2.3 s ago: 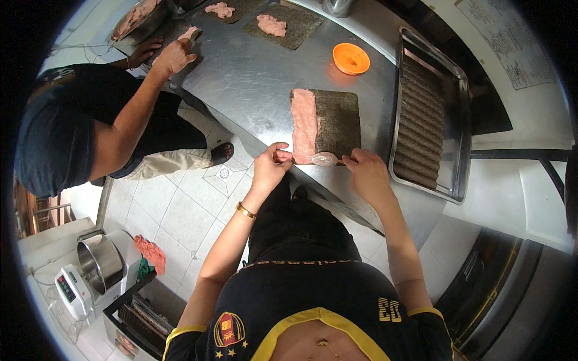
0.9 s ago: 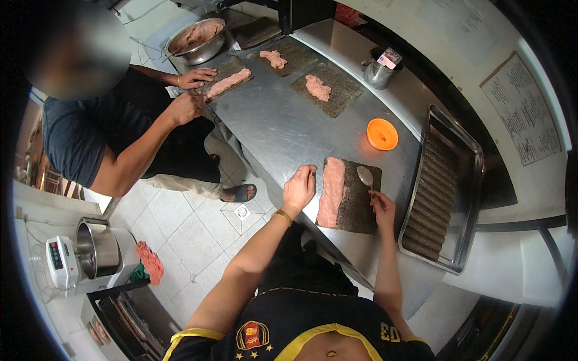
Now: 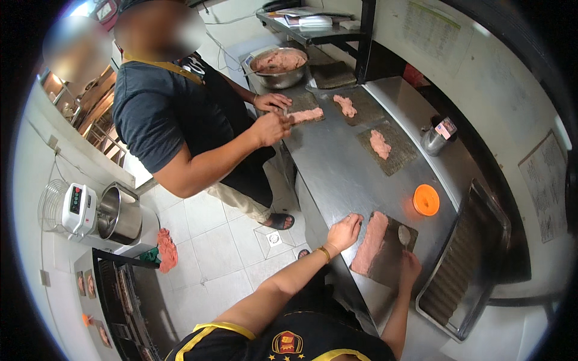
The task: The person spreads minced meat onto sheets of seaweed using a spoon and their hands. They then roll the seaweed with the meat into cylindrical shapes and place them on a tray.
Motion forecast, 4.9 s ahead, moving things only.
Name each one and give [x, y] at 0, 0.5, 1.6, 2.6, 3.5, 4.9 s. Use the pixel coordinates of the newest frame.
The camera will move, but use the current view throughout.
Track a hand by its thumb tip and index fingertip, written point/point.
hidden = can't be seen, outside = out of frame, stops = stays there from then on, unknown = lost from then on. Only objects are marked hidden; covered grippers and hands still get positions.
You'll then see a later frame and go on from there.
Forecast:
metal spoon: [405, 244] [405, 243] [397, 222] [403, 245] [405, 219] [394, 216]
left hand: [358, 223]/[360, 218] [357, 223]/[360, 218] [357, 222]/[358, 217] [357, 222]/[358, 218] [366, 210]/[369, 207] [369, 211]/[368, 208]
right hand: [406, 255]/[405, 250] [405, 255]/[405, 250] [404, 227]/[399, 221] [407, 259]/[405, 250] [418, 221]/[412, 216] [409, 215]/[402, 213]

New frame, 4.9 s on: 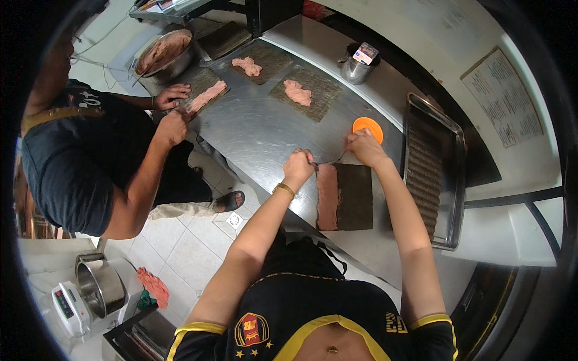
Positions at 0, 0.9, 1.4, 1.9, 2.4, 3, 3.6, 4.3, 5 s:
metal spoon: [340, 159] [345, 174] [349, 218] [352, 187] [341, 187] [337, 198] [342, 211] [335, 228] [344, 230]
left hand: [311, 163]/[309, 160] [310, 162]/[307, 159] [309, 162]/[308, 159] [305, 190]/[309, 189] [304, 191]/[309, 191] [302, 194]/[311, 195] [302, 201]/[311, 202] [298, 204]/[310, 206] [307, 217]/[309, 209]
right hand: [354, 152]/[347, 153] [362, 184]/[354, 177] [364, 229]/[357, 221] [366, 197]/[360, 191] [358, 193]/[350, 186] [352, 203]/[348, 199] [357, 220]/[355, 215] [345, 240]/[346, 235] [359, 241]/[355, 232]

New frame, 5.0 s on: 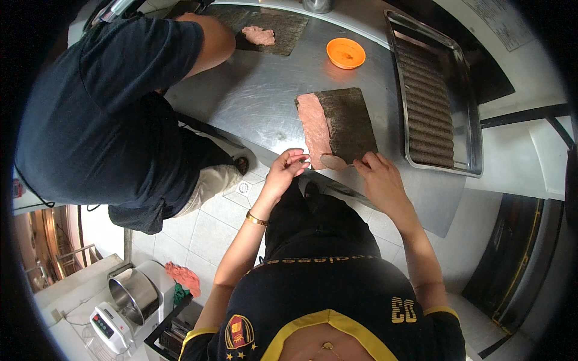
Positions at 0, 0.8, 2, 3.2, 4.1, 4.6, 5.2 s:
metal spoon: [344, 164] [325, 102] [334, 151] [347, 160] [336, 127] [317, 93] [312, 107]
left hand: [300, 160]/[302, 151] [294, 136]/[293, 128] [289, 133]/[295, 131] [303, 162]/[301, 150] [283, 117]/[283, 107] [285, 119]/[284, 110] [285, 121]/[283, 108]
right hand: [365, 175]/[358, 165] [348, 104]/[336, 100] [355, 155]/[346, 149] [371, 160]/[361, 157] [358, 131]/[345, 125] [331, 94]/[326, 90] [326, 114]/[323, 109]

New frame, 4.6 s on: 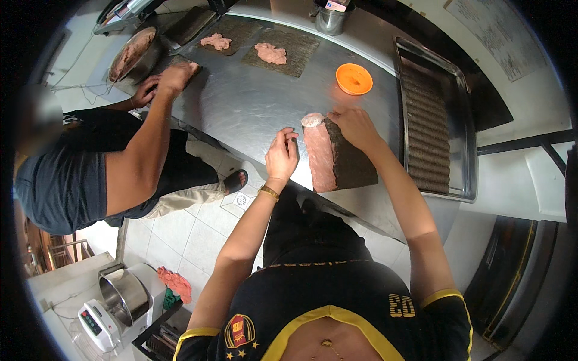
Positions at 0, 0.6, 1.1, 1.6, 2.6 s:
metal spoon: [323, 117] [318, 130] [319, 129] [331, 127] [365, 148]
right hand: [337, 119]/[332, 115] [331, 138]/[328, 133] [335, 137]/[327, 131] [347, 134]/[342, 127] [373, 158]/[368, 152]

